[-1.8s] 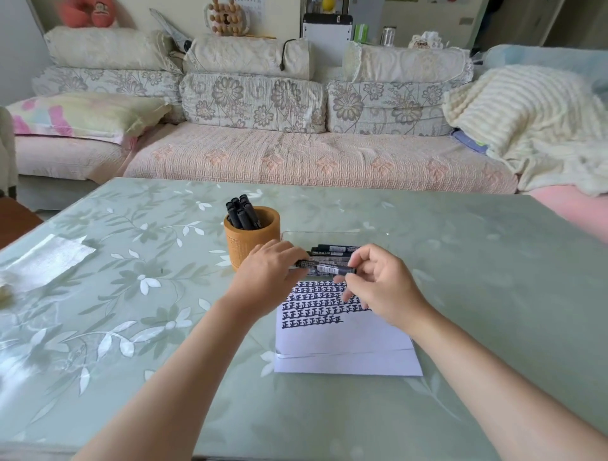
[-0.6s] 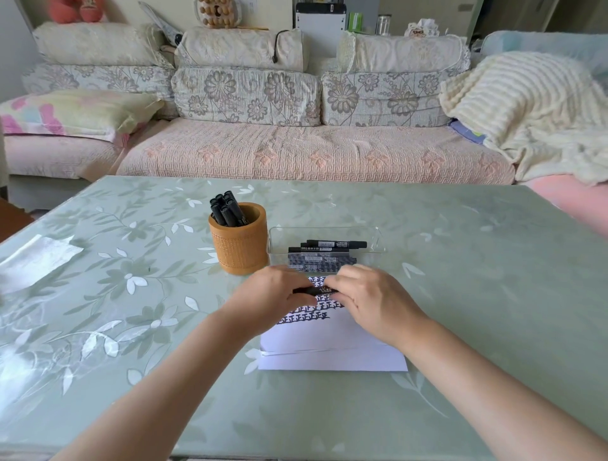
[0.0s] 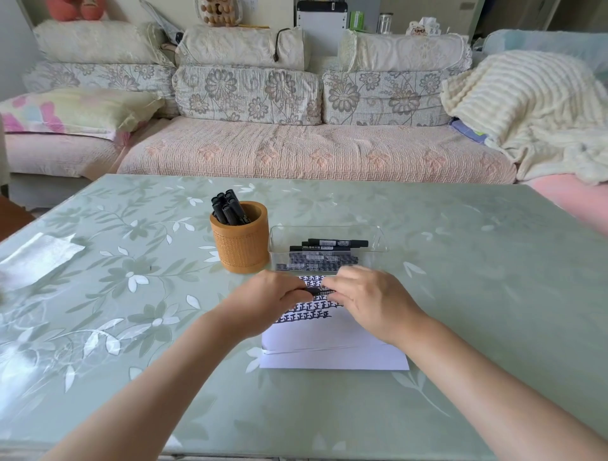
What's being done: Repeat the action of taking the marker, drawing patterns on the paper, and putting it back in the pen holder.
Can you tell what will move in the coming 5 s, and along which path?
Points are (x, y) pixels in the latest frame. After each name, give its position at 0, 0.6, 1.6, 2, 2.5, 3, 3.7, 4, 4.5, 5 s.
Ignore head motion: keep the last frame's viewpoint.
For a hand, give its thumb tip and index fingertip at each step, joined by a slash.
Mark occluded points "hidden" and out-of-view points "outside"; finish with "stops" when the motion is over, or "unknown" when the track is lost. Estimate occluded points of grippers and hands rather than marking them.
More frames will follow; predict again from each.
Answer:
black marker: (321, 291) (333, 286) (356, 292) (371, 297) (370, 302) (370, 305) (370, 307) (370, 307) (363, 285) (334, 296)
black marker cap: (306, 291) (272, 280) (248, 291) stops
left hand: (311, 292)/(296, 303) (273, 279)/(276, 283) (323, 340)/(325, 337) (320, 344)/(320, 336) (320, 341)/(325, 329) (320, 341)/(325, 328) (321, 340)/(325, 328) (320, 340)/(325, 328) (294, 304)/(302, 302) (251, 290)/(252, 284)
right hand: (332, 298)/(328, 291) (337, 287)/(332, 278) (333, 295)/(328, 290) (342, 303)/(347, 303) (341, 306)/(356, 306) (343, 310)/(356, 309) (342, 314)/(355, 314) (342, 314)/(356, 312) (338, 292)/(330, 285) (333, 286)/(320, 293)

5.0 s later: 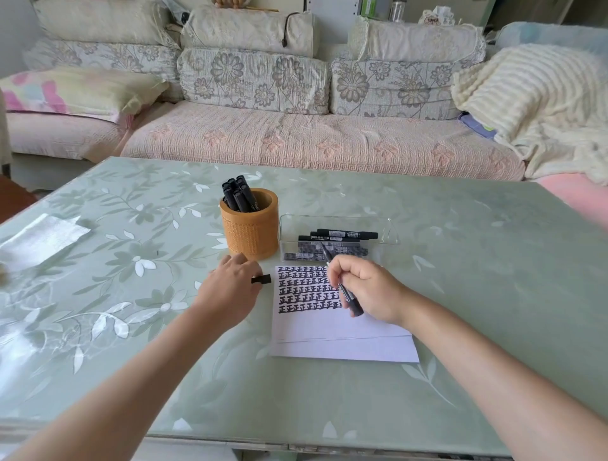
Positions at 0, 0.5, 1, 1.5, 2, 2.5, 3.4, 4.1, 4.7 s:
black marker: (344, 287) (327, 264) (312, 273) (306, 282) (305, 260) (260, 171) (249, 201) stops
black marker: (347, 234) (347, 234) (347, 234) (347, 234) (347, 234) (347, 234) (329, 235) (324, 238) (318, 241)
black marker cap: (262, 279) (278, 265) (284, 272) (285, 280) (285, 255) (261, 149) hidden hidden hidden
left hand: (260, 278)/(260, 272) (276, 266)/(280, 263) (284, 273)/(291, 270) (283, 276)/(287, 279) (284, 283)/(281, 262) (294, 317)/(284, 261) (294, 300)/(287, 262) (291, 294)/(288, 264) (291, 260)/(293, 234)
right hand: (344, 276)/(332, 284) (333, 265)/(324, 257) (319, 274)/(311, 266) (304, 284)/(308, 290) (311, 263)/(303, 257) (261, 171)/(263, 166) (322, 229)/(313, 230) (290, 222)/(293, 221) (341, 235)/(329, 232)

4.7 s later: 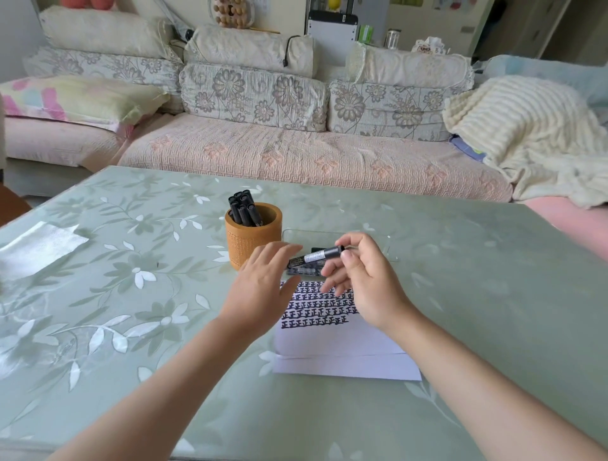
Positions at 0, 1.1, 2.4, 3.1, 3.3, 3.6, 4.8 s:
black marker: (319, 256) (330, 297) (357, 291) (383, 305) (383, 310) (386, 312) (387, 317)
black marker cap: (296, 261) (323, 296) (269, 290) (269, 276) stops
left hand: (297, 275)/(299, 249) (324, 300)/(322, 296) (273, 288)/(271, 280) (341, 350)/(339, 348) (343, 347)/(337, 345) (345, 351)/(346, 336) (345, 352)/(347, 334)
right hand: (347, 252)/(336, 249) (336, 299)/(340, 302) (359, 295)/(346, 295) (364, 306)/(361, 300) (356, 311)/(367, 313) (362, 313)/(373, 314) (362, 320)/(373, 320)

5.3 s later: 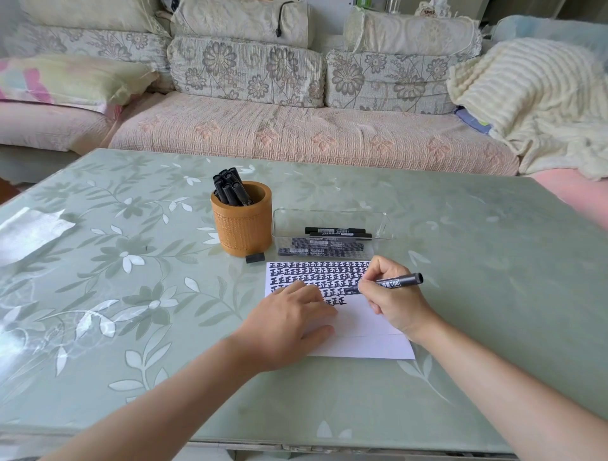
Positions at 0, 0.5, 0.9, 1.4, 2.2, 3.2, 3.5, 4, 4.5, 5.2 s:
black marker: (391, 283) (351, 270) (328, 279) (318, 255) (303, 267) (279, 203) (246, 151) (242, 191) stops
black marker: (335, 231) (335, 231) (335, 231) (335, 231) (335, 231) (335, 231) (335, 231) (335, 231) (326, 223) (312, 211)
black marker cap: (255, 258) (255, 258) (253, 265) (276, 257) (272, 267) (262, 189) (244, 123) hidden hidden hidden
left hand: (331, 324)/(334, 312) (253, 266)/(254, 249) (255, 263)/(248, 262) (273, 258)/(275, 256) (279, 266)/(282, 265) (270, 266)/(268, 252) (271, 273)/(269, 257) (260, 270)/(270, 258) (261, 270)/(272, 261) (263, 268)/(274, 253)
right hand: (361, 285)/(370, 287) (332, 269)/(317, 258) (334, 272)/(310, 283) (333, 256)/(320, 249) (311, 275)/(307, 264) (291, 208)/(282, 209) (254, 151)/(254, 146) (257, 190)/(249, 188) (296, 228)/(295, 231) (287, 211)/(283, 208)

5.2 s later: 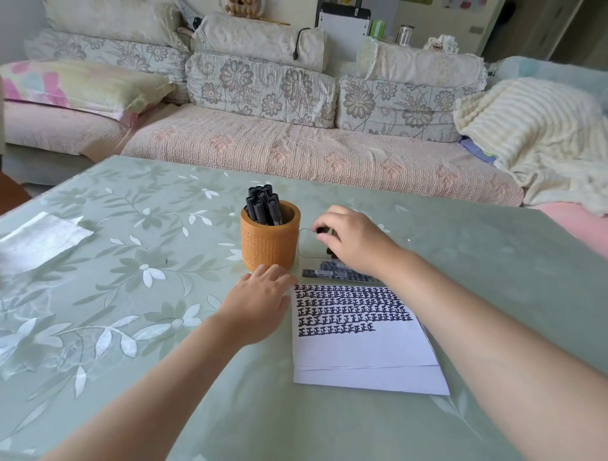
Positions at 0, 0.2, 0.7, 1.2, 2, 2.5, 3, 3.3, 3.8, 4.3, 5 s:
black marker: (329, 231) (353, 227) (341, 271) (341, 295) (342, 301) (356, 292) (376, 292) (376, 289) (403, 306) (402, 320) (398, 328)
black marker cap: hidden hidden (338, 279) (359, 294) (358, 300) (306, 288) (301, 293) (294, 293) stops
left hand: (291, 290)/(300, 274) (295, 286)/(302, 268) (320, 281)/(323, 269) (344, 295)/(342, 289) (344, 301)/(338, 300) (298, 283)/(300, 277) (287, 280)/(290, 273) (373, 360)/(376, 346) (362, 362)/(360, 355) (365, 359)/(364, 344) (364, 359)/(364, 343)
right hand: (318, 233)/(313, 229) (346, 231)/(348, 226) (386, 271)/(384, 266) (360, 297)/(350, 293) (358, 298)/(353, 299) (372, 295)/(363, 282) (390, 299)/(381, 287) (408, 299)/(378, 289) (396, 308)/(390, 298) (381, 322)/(398, 325) (380, 328)/(400, 329)

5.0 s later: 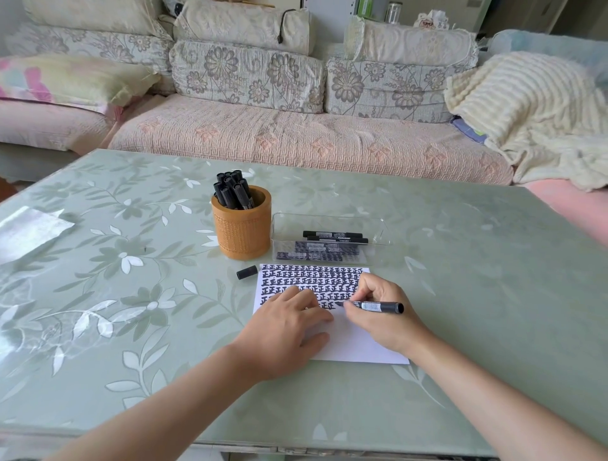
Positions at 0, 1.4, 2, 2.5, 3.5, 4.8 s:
black marker: (374, 306) (369, 276) (319, 267) (317, 265) (295, 270) (257, 185)
black marker cap: (247, 272) (247, 272) (238, 265) (271, 262) (279, 268) hidden
left hand: (328, 332)/(330, 318) (303, 290)/(305, 278) (241, 269)/(239, 256) (263, 258)/(273, 258) (281, 265)/(284, 267) (232, 206)/(227, 162)
right hand: (346, 304)/(365, 305) (349, 273)/(338, 270) (323, 277)/(320, 266) (325, 267)/(315, 259) (297, 271)/(299, 285) (253, 183)/(256, 189)

